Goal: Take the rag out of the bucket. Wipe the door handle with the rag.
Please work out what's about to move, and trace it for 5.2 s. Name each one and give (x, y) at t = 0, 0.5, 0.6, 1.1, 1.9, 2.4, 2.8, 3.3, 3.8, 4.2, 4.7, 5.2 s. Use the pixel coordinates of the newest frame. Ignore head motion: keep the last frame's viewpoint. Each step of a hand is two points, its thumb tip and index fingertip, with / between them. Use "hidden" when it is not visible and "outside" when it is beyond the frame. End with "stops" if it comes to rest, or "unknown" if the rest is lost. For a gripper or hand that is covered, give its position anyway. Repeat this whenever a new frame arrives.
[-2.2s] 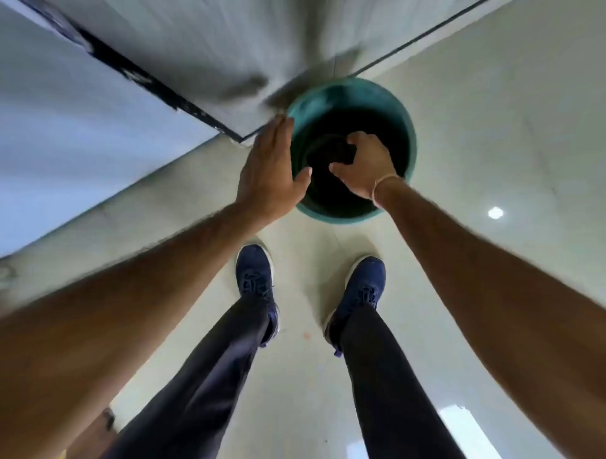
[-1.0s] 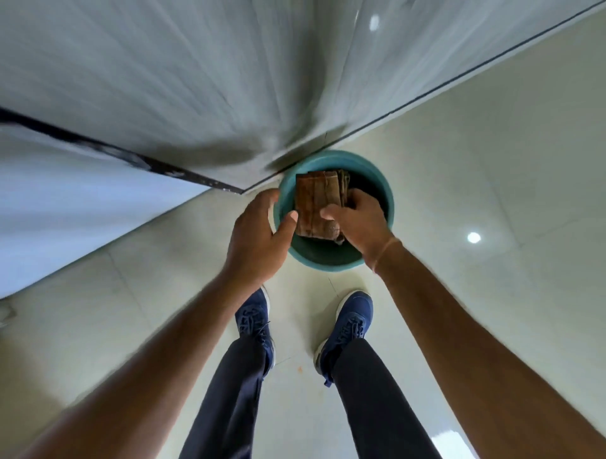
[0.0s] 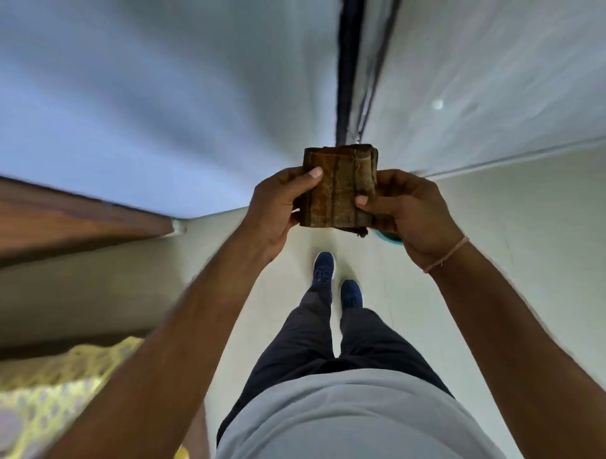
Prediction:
brown folded rag: (339, 187) (107, 282) (53, 303) outside outside outside outside outside outside outside outside outside
left hand: (318, 173)/(322, 177) (71, 290)/(84, 277) (14, 311)/(23, 301) outside outside outside outside outside outside outside outside outside
right hand: (359, 206)/(360, 187) (110, 263)/(132, 262) (54, 281)/(67, 273) outside outside outside outside outside outside outside outside outside

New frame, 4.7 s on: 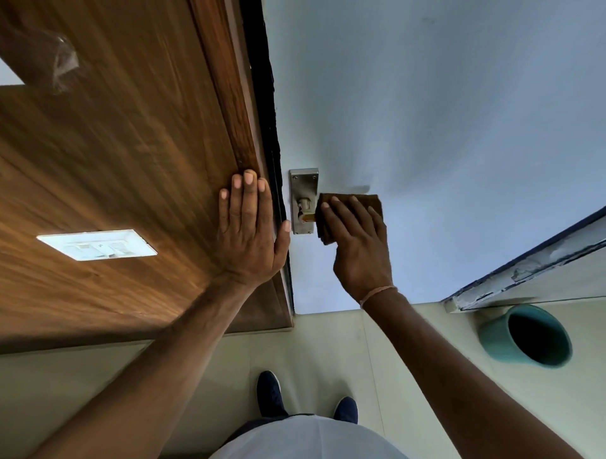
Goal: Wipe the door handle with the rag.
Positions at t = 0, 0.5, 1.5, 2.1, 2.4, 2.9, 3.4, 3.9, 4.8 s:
brown folded rag: (347, 213) (324, 215) (326, 221) (345, 223) (377, 221) (391, 219) (367, 207) (335, 229) (308, 226)
right hand: (348, 239)/(333, 203) (323, 237)/(306, 213) (329, 237)/(317, 233) (345, 241)/(335, 234) (379, 246)/(366, 240) (392, 244)/(377, 235) (373, 229)/(369, 203) (343, 240)/(346, 220) (309, 233)/(309, 214)

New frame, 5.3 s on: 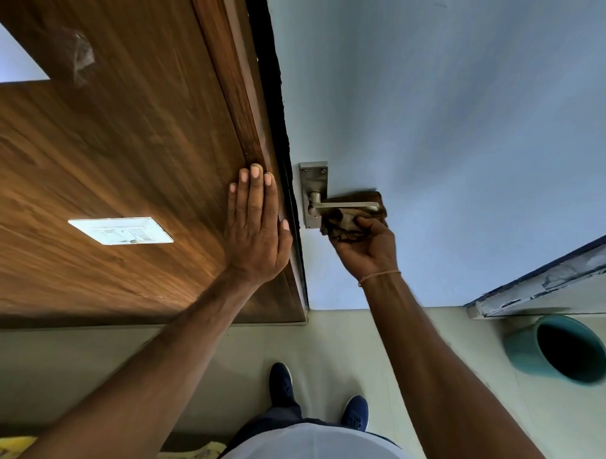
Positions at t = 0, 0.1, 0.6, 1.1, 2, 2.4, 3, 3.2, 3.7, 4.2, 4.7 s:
brown folded rag: (352, 217) (368, 212) (352, 206) (336, 209) (323, 207) (312, 205) (322, 206) (344, 213) (330, 210) (354, 226) (329, 214)
right hand: (349, 223)/(354, 199) (366, 219)/(371, 197) (355, 208)/(346, 205) (338, 219)/(336, 199) (331, 214)/(331, 196) (316, 215)/(303, 207) (333, 223)/(328, 198) (352, 219)/(352, 203) (337, 223)/(336, 201) (359, 230)/(354, 212) (328, 222)/(325, 196)

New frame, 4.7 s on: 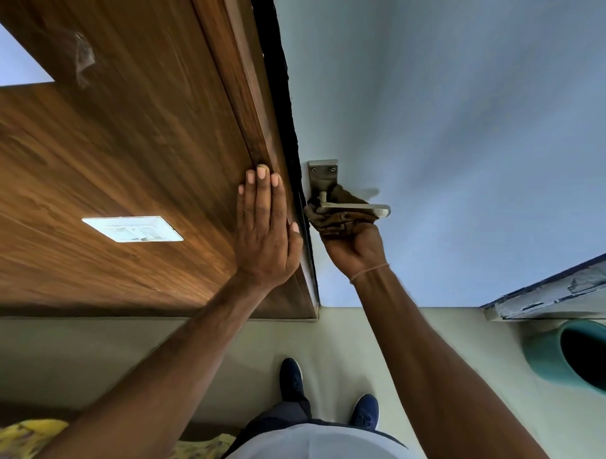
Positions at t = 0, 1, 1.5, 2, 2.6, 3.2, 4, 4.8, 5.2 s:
brown folded rag: (339, 214) (386, 212) (326, 212) (326, 212) (377, 212) (368, 201) (352, 198) (347, 248) (380, 236)
left hand: (288, 217)/(266, 175) (290, 217)/(267, 175) (286, 218)/(268, 176) (285, 219)/(270, 176) (288, 219)/(269, 176) (289, 219)/(269, 176) (288, 218)/(269, 177) (290, 221)/(268, 179) (321, 234)/(306, 191)
right hand: (337, 222)/(336, 196) (384, 208)/(380, 194) (325, 209)/(318, 192) (321, 213)/(315, 197) (372, 215)/(372, 202) (373, 220)/(356, 198) (346, 216)/(332, 213) (356, 250)/(366, 239) (413, 217)/(384, 210)

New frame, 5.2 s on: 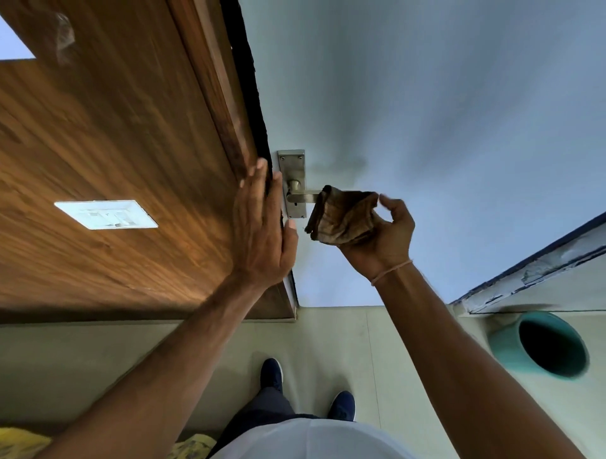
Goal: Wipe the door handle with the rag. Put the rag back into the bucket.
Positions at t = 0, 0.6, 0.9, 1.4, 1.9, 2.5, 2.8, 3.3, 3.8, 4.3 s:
brown folded rag: (342, 217) (430, 252) (534, 328) outside outside outside outside outside outside outside
left hand: (287, 213)/(273, 172) (410, 228)/(409, 230) (515, 296)/(514, 291) outside outside outside outside outside outside outside
right hand: (370, 198)/(346, 194) (448, 263)/(430, 238) (551, 355)/(530, 325) outside outside outside outside outside outside outside

